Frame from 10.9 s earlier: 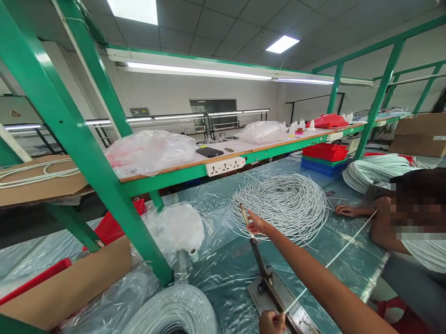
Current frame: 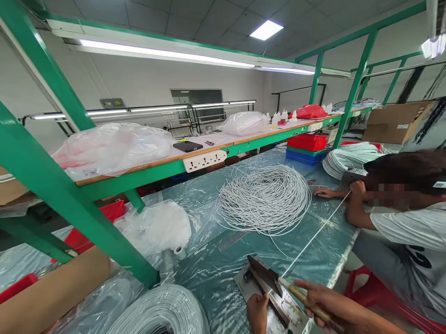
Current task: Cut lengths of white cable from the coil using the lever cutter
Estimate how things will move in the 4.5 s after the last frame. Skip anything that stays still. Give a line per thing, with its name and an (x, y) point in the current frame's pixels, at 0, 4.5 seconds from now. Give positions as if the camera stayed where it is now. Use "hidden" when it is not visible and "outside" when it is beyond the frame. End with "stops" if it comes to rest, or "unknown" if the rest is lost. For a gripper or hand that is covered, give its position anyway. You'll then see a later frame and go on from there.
lever cutter arm with wooden handle: (287, 285) (238, 236)

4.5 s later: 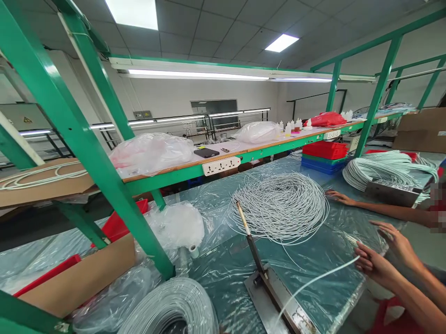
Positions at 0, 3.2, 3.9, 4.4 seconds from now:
lever cutter arm with wooden handle: (249, 238) (250, 238) (275, 253) (298, 296)

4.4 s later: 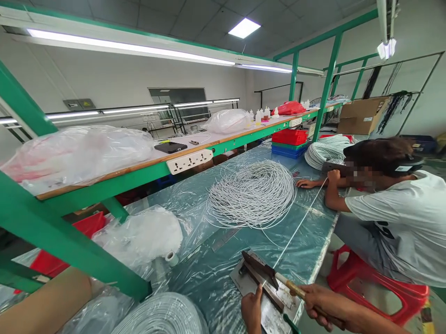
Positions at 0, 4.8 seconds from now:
lever cutter arm with wooden handle: (280, 277) (231, 234)

